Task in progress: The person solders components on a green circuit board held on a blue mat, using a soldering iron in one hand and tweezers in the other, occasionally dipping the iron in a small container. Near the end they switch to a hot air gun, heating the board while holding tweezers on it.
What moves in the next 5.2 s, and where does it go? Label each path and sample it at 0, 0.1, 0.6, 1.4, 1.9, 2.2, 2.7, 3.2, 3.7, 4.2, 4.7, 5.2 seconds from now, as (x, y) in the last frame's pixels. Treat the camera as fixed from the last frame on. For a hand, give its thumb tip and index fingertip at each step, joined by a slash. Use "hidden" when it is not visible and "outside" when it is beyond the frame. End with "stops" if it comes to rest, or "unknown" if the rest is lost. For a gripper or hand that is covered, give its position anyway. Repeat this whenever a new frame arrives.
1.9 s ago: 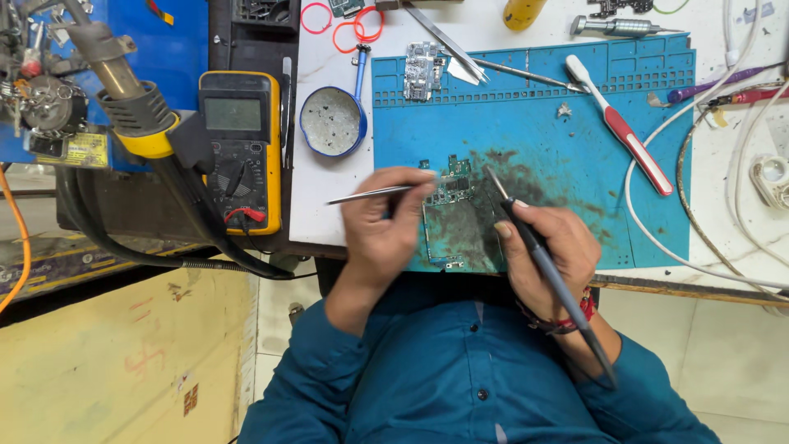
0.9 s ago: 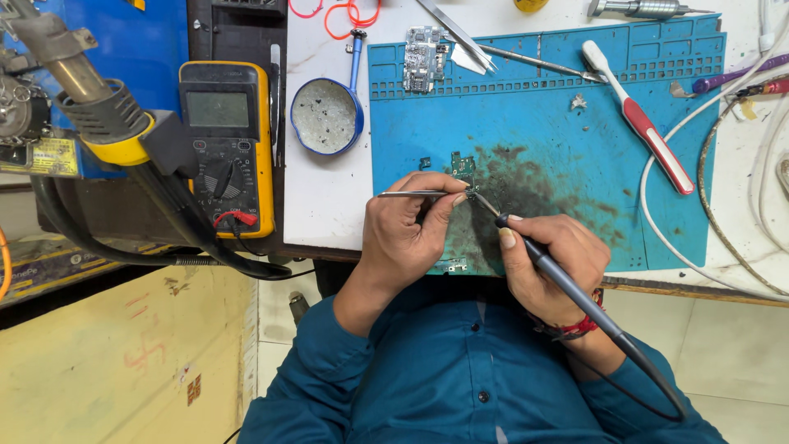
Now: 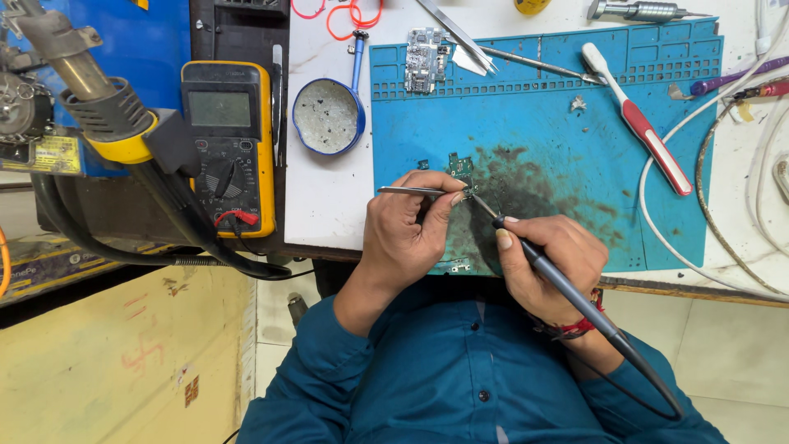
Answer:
soldering iron with grey handle: (555, 276) (555, 276) (555, 276) (541, 282) (537, 285) (534, 286) (532, 286) (529, 286) stops
right hand: (502, 228)/(513, 223) (503, 229)/(514, 224) (504, 228)/(514, 222) (494, 232)/(503, 224) (492, 235)/(501, 225) (490, 236)/(499, 227) (488, 236)/(497, 226) (488, 237)/(495, 229) (487, 237)/(495, 229) (491, 242)/(492, 230) stops

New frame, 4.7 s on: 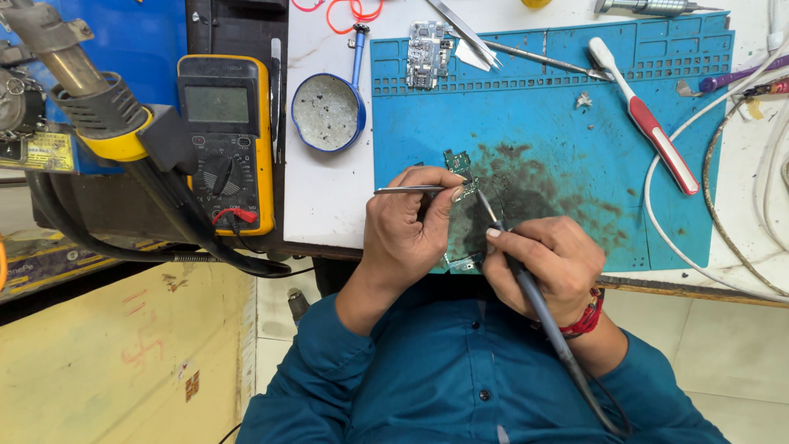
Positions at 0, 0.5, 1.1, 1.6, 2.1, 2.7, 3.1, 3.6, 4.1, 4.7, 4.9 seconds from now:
soldering iron with grey handle: (529, 287) (525, 287) (534, 287) (544, 281) (543, 282) (510, 256) (539, 248) (557, 280) stops
right hand: (496, 241)/(494, 231) (491, 240)/(490, 230) (496, 239)/(498, 229) (497, 233)/(509, 222) (497, 233)/(505, 221) (479, 224)/(481, 186) (505, 229)/(543, 188) (511, 235)/(517, 226) (506, 231)/(510, 224) stops

